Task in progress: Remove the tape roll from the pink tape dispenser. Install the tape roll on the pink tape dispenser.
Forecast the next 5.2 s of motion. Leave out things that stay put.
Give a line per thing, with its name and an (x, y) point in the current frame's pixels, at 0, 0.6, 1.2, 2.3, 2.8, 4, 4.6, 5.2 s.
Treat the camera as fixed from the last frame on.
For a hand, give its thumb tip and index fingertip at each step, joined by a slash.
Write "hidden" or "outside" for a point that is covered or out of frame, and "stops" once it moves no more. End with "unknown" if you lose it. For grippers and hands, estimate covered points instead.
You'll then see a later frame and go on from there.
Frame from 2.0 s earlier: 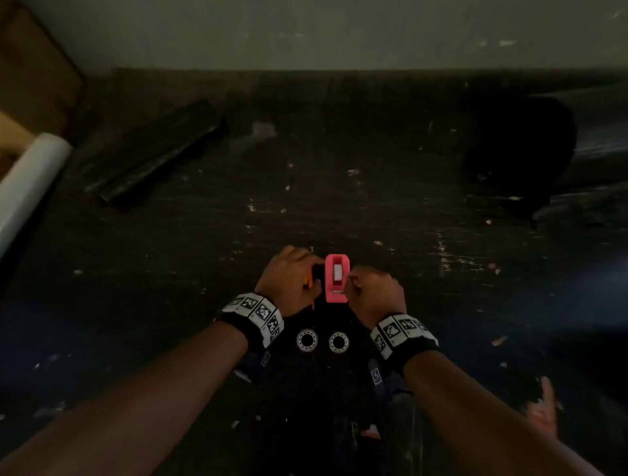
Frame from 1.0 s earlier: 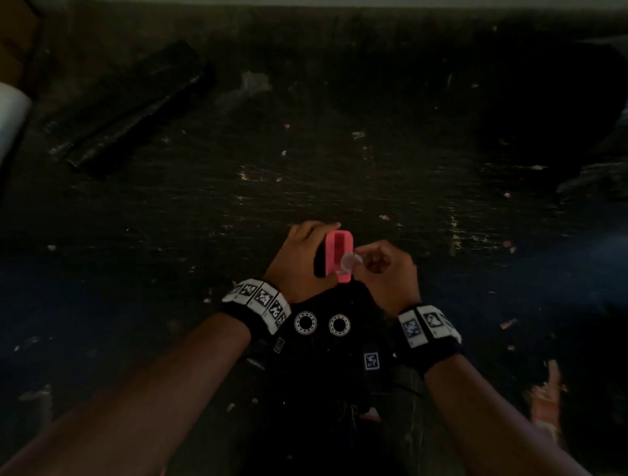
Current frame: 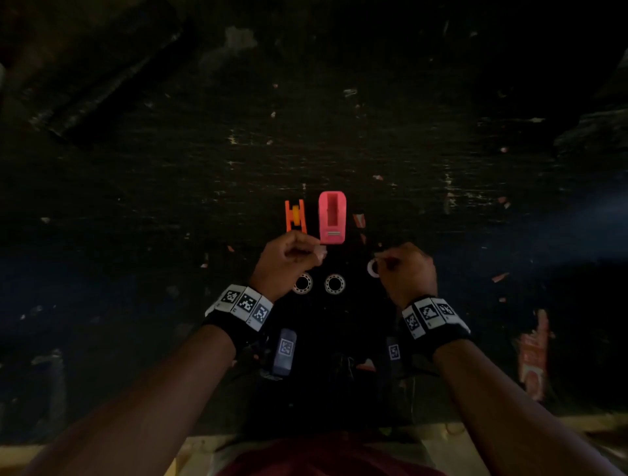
clear tape roll with white core: (335, 284) (335, 284) (338, 284) (337, 271) (336, 266) (336, 205) (333, 212) (334, 211)
small translucent tape spindle: (320, 253) (300, 273) (324, 277) (335, 272) (336, 266) hidden hidden hidden
left hand: (320, 258)/(319, 246) (297, 279)/(295, 268) (318, 283)/(322, 270) (331, 276)/(331, 249) (325, 272)/(332, 254) (334, 240)/(330, 190) (329, 240)/(326, 197) (338, 236)/(327, 196)
right hand: (382, 260)/(375, 256) (327, 301)/(341, 280) (337, 302)/(337, 275) (351, 268)/(340, 259) (346, 271)/(341, 254) (330, 199)/(335, 201) (336, 203)/(336, 208) (331, 223)/(334, 201)

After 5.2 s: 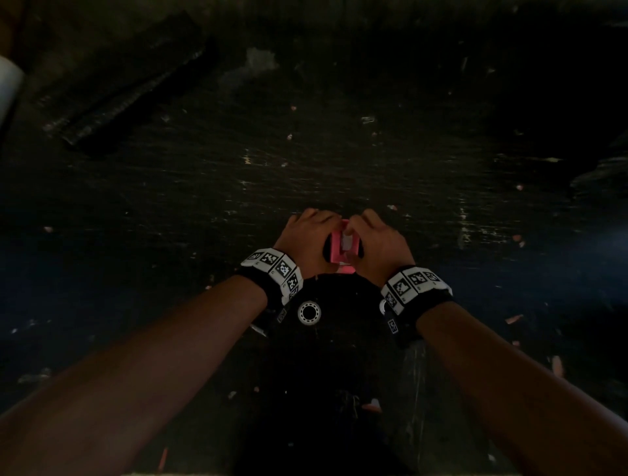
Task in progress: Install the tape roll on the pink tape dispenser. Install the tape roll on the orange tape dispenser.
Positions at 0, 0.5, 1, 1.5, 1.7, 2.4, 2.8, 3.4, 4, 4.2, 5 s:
orange tape dispenser body: hidden hidden hidden hidden hidden (312, 251) (322, 271) (335, 293) (331, 307) (330, 310) (363, 325)
orange dispenser side cover: hidden hidden hidden hidden hidden (302, 249) (312, 266) (275, 282) hidden hidden (246, 301)
yellow tape roll: hidden hidden hidden hidden hidden (312, 241) (324, 255) (335, 276) (328, 288) (323, 290) hidden
left hand: (352, 269)/(341, 224) (344, 269)/(339, 222) (340, 269)/(340, 224) (337, 268)/(340, 223) (336, 268)/(341, 224) (304, 281)/(308, 222) (316, 303)/(322, 230) (282, 292)/(281, 251) (315, 305)/(315, 267) (320, 304)/(319, 278) (324, 323)/(308, 301)
right hand: (344, 253)/(348, 231) (350, 248)/(349, 243) (350, 263)/(346, 260) (346, 283)/(343, 280) (350, 274)/(358, 267) (351, 273)/(355, 258) (333, 282)/(340, 234) (340, 302)/(340, 253) (336, 315)/(335, 264) (336, 319)/(335, 266) (363, 335)/(367, 282)

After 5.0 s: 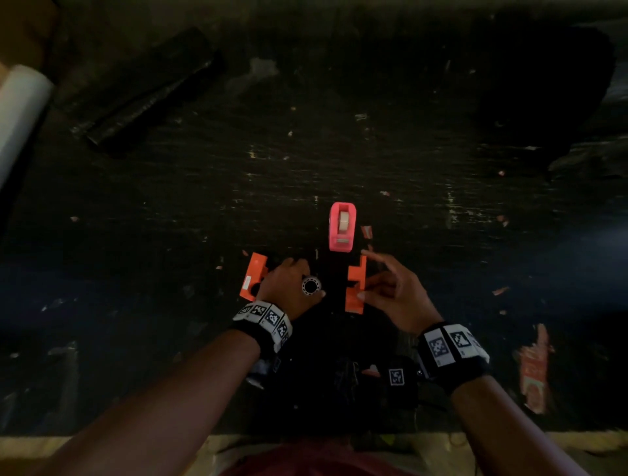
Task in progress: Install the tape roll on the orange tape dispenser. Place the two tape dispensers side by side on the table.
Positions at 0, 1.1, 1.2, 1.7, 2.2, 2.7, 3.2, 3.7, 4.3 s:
orange tape dispenser body: (357, 284) (333, 280) (332, 280) (334, 281) (333, 283) (332, 283) (328, 274) (306, 246) (304, 233)
orange dispenser side cover: (253, 276) (254, 271) (255, 273) (287, 268) (313, 276) (315, 276) (318, 270) (299, 244) (298, 233)
clear tape roll with white core: (311, 286) (336, 265) (335, 265) (334, 268) (333, 269) (334, 269) (332, 263) (307, 238) (305, 226)
left hand: (324, 294)/(309, 276) (268, 269)/(272, 232) (258, 288)/(261, 242) (286, 290)/(290, 246) (314, 294)/(316, 245) (315, 294)/(319, 245) (320, 289)/(324, 240) (297, 259)/(302, 223) (295, 248)/(296, 206)
right hand: (359, 299)/(361, 252) (338, 292)/(339, 246) (338, 293)/(340, 246) (338, 294)/(340, 247) (338, 296)/(338, 247) (336, 295)/(338, 249) (334, 289)/(337, 244) (309, 255)/(311, 223) (307, 232)/(311, 203)

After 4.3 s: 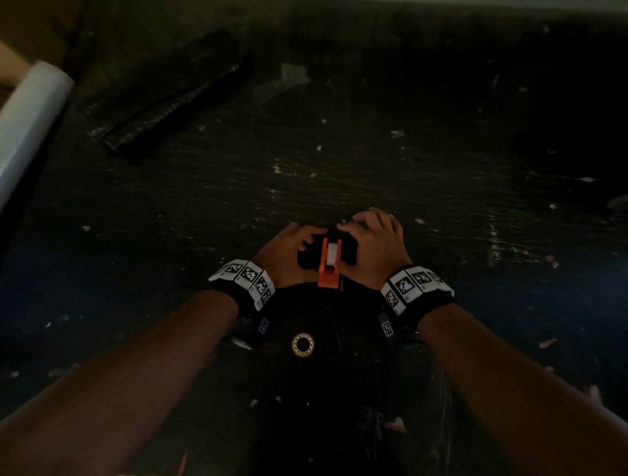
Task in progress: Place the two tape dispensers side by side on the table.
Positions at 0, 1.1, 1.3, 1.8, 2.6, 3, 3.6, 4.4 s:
left hand: (319, 279)/(323, 231) (318, 294)/(336, 237) stops
right hand: (334, 264)/(340, 230) (333, 299)/(331, 297) (333, 302)/(328, 303) (326, 287)/(337, 281) (327, 293)/(327, 299) (326, 294)/(320, 296) (319, 294)/(323, 302) (324, 290)/(322, 296)

